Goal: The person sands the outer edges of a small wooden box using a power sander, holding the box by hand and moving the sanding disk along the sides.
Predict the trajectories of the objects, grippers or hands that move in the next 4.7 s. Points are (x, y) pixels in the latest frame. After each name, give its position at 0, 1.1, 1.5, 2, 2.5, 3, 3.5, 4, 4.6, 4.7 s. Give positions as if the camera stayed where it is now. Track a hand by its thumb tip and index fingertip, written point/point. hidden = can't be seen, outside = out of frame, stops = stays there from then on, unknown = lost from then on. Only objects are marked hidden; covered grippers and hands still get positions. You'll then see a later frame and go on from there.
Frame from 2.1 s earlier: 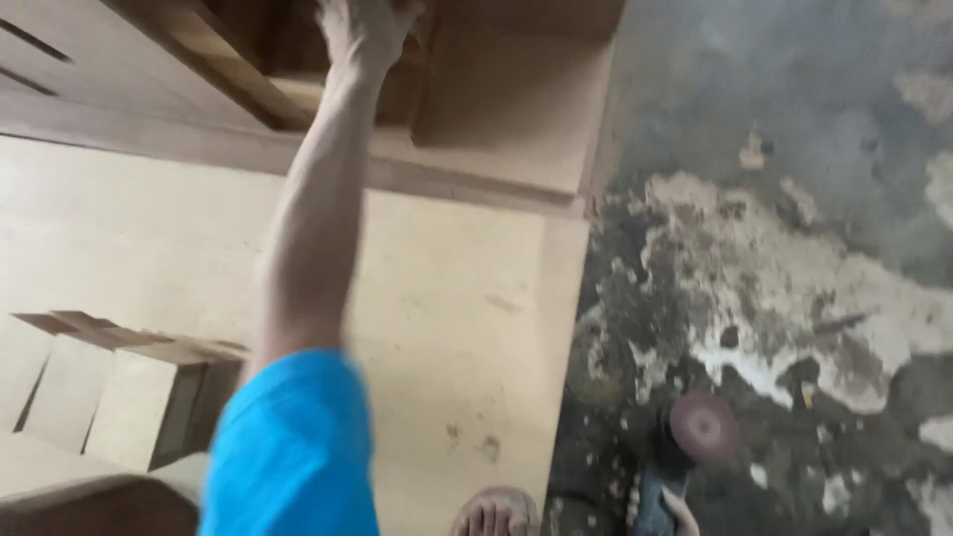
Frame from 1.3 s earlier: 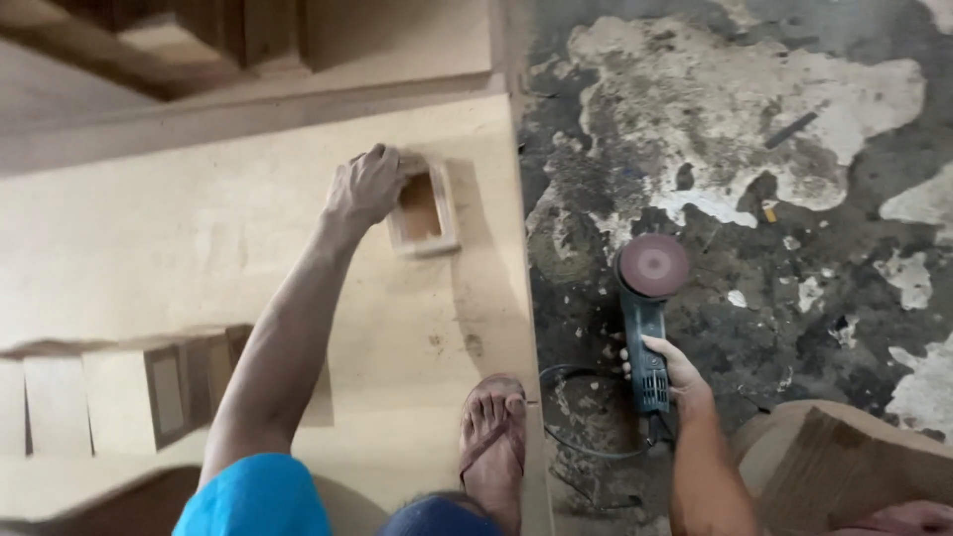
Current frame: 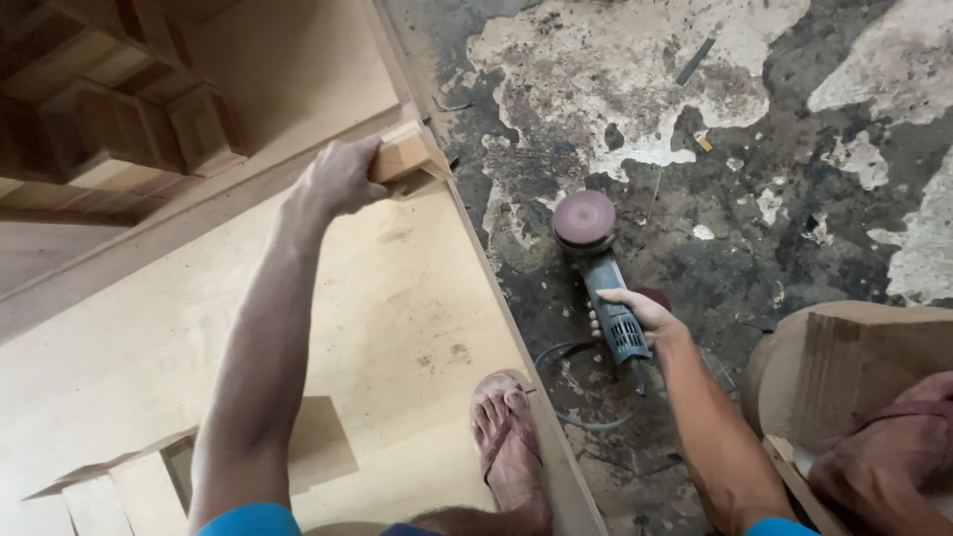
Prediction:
power sander with red disk: (603, 278) (523, 177) (521, 176) (523, 187) (534, 204) (522, 182) (524, 183) (598, 228) (565, 199) (556, 191)
small wooden box: (405, 158) (413, 156) (412, 155) (413, 153) (416, 156) (410, 156) (411, 152) (383, 186) (421, 157) (424, 159)
left hand: (398, 194)/(387, 167) (409, 187)/(394, 160) (404, 188)/(394, 160) (402, 189)/(392, 159) (402, 192)/(387, 162) (402, 189)/(387, 163) (407, 188)/(390, 161) (387, 218)/(344, 167) (405, 189)/(397, 157) (402, 189)/(395, 160)
right hand: (602, 296)/(591, 308) (520, 236)/(555, 196) (518, 229)/(550, 199) (519, 232)/(550, 210) (530, 243)/(557, 220) (518, 229)/(548, 207) (520, 226)/(550, 207) (582, 270)/(608, 248) (558, 249)/(586, 219) (549, 240)/(580, 209)

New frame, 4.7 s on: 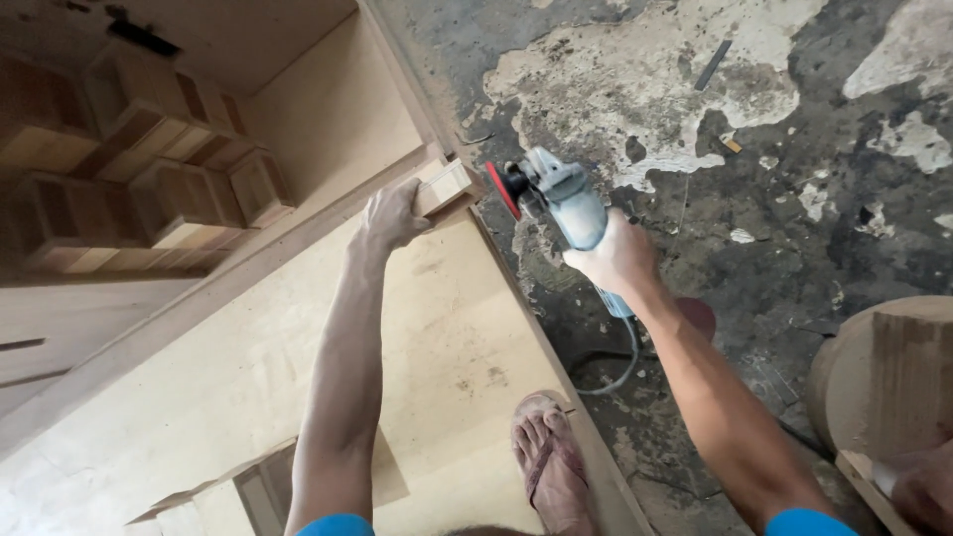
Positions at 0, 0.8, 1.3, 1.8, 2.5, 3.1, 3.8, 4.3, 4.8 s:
power sander with red disk: (572, 211) (546, 198) (570, 220) (545, 193) (621, 248) (569, 211) (531, 183) (538, 192) (559, 216)
small wooden box: (445, 192) (442, 190) (443, 191) (440, 189) (404, 225) (428, 185) (431, 176) stops
left hand: (427, 223)/(419, 196) (425, 222)/(419, 199) (427, 223)/(420, 199) (424, 224)/(419, 200) (416, 240)/(372, 196) (425, 213)/(408, 185) (432, 206)/(423, 174) stops
right hand: (568, 260)/(598, 227) (546, 244)/(576, 218) (561, 257)/(588, 233) (542, 240)/(573, 218) (602, 284)/(627, 263) (557, 263)/(585, 230) (528, 232)/(560, 205) (534, 235)/(563, 214) (557, 258)/(585, 224)

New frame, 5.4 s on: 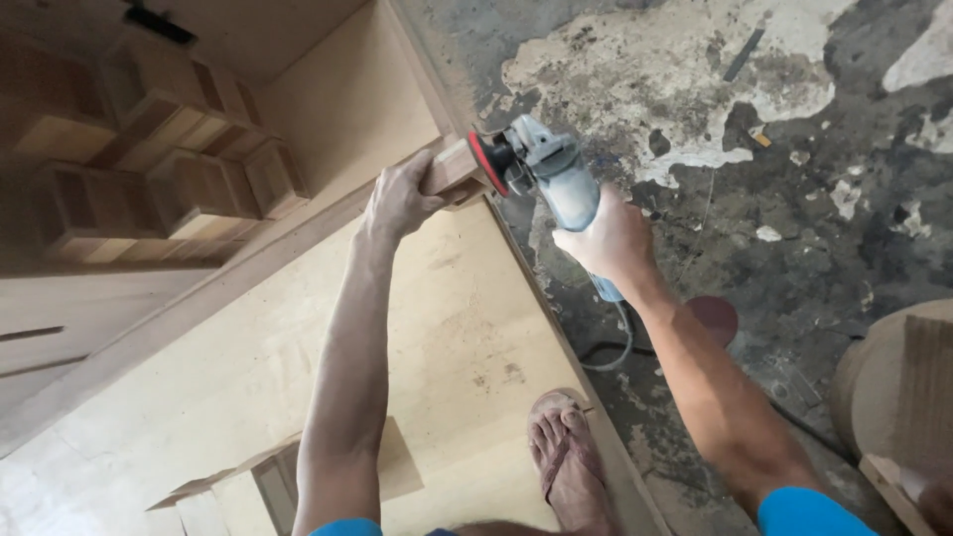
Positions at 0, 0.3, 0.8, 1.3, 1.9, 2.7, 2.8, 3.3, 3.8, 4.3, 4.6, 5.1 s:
power sander with red disk: (561, 186) (563, 191) (568, 197) (566, 181) (620, 212) (564, 177) (563, 177) (575, 187) (558, 177) (566, 187) (577, 194) (568, 195)
left hand: (449, 199)/(445, 164) (447, 199)/(443, 165) (456, 201)/(442, 171) (467, 194)/(446, 157) (438, 217)/(425, 184) (442, 202)/(440, 173) stops
right hand: (561, 236)/(590, 204) (561, 235)/(591, 210) (567, 240)/(591, 217) (558, 235)/(588, 203) (601, 261)/(634, 230) (555, 229)/(591, 199) (557, 229)/(593, 200) (570, 235)/(599, 205) (555, 221)/(588, 196) (564, 231)/(591, 209) (571, 234)/(601, 212) (563, 235)/(593, 212)

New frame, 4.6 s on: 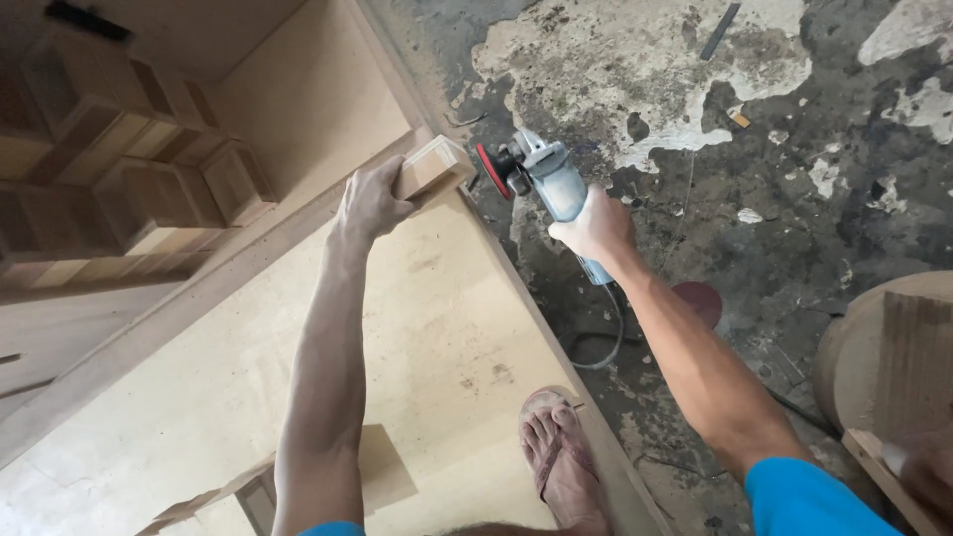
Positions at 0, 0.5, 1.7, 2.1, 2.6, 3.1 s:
power sander with red disk: (555, 188) (545, 190) (578, 207) (615, 234) (588, 197) (558, 178)
left hand: (411, 203)/(409, 172) (412, 201)/(408, 176) (416, 204)/(410, 169) (411, 189)/(393, 146) (429, 208)/(406, 172) (433, 213)/(404, 190)
right hand: (552, 230)/(580, 205) (543, 232)/(573, 206) (574, 254)/(603, 224) (596, 272)/(621, 251) (573, 248)/(604, 216) (557, 233)/(588, 197)

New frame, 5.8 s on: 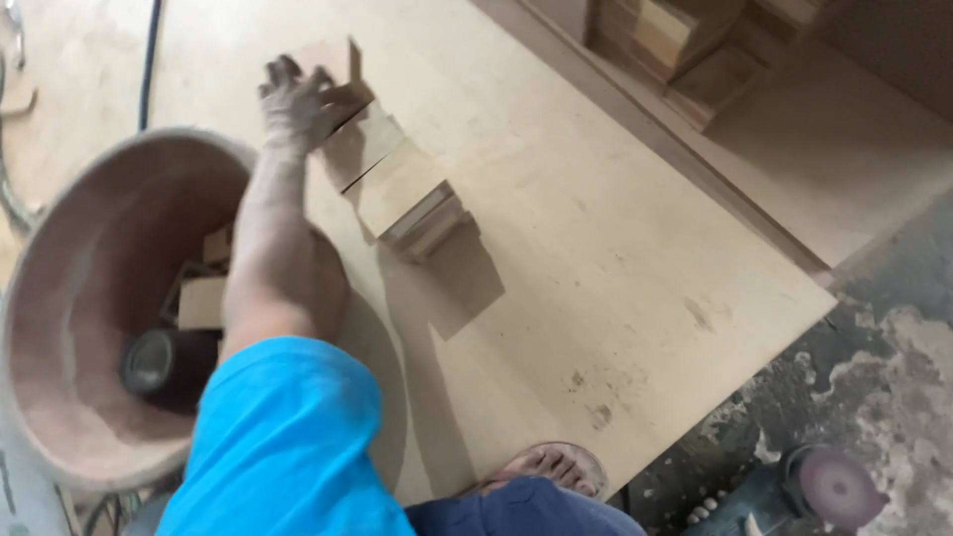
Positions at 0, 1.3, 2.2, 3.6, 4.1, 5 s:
power sander with red disk: (782, 503) hidden (757, 496) (902, 474) (906, 455) (822, 446)
small wooden box: (332, 77) (346, 98) (346, 98) (346, 98) (346, 98) hidden
small wooden box: (685, 25) (685, 25) (721, 295) (831, 316) (826, 309) (823, 318)
left hand: (362, 104)/(327, 88) (660, 47)/outside (691, 333)/(710, 293) (809, 326)/(828, 293) stops

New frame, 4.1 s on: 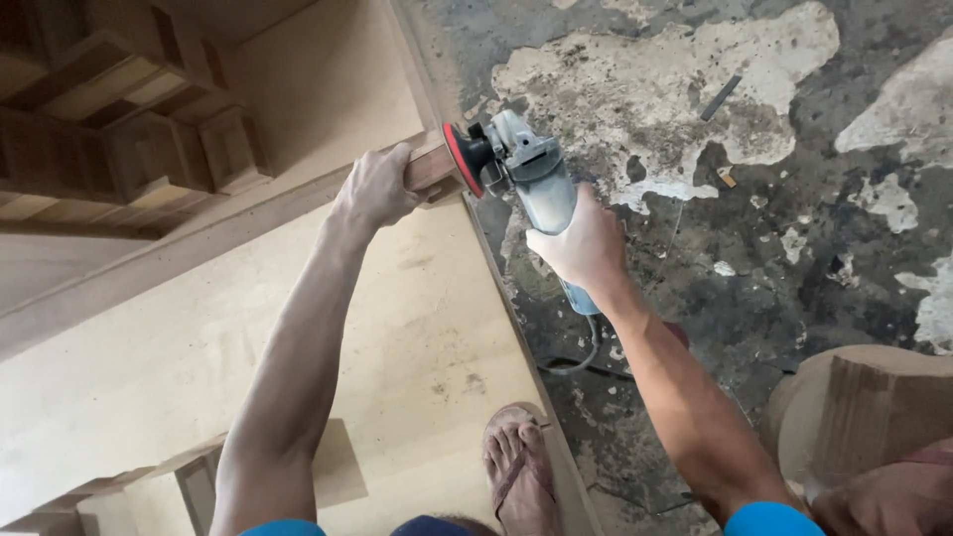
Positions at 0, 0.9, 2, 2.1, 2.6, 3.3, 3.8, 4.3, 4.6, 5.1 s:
power sander with red disk: (539, 185) (550, 211) (610, 249) (621, 247) (582, 200) (547, 184) (552, 198) (554, 183) (551, 180) (549, 193)
left hand: (429, 193)/(411, 164) (428, 193)/(408, 168) (423, 194)/(399, 149) (407, 204)/(372, 171) (416, 206)/(414, 169) (418, 206)/(414, 176) stops
right hand: (529, 240)/(561, 205) (545, 247)/(568, 224) (588, 281)/(608, 262) (599, 280)/(622, 261) (567, 248)/(592, 217) (543, 231)/(572, 200) (545, 237)/(572, 213) (546, 231)/(576, 201) (542, 227)/(572, 199) (543, 233)/(571, 211)

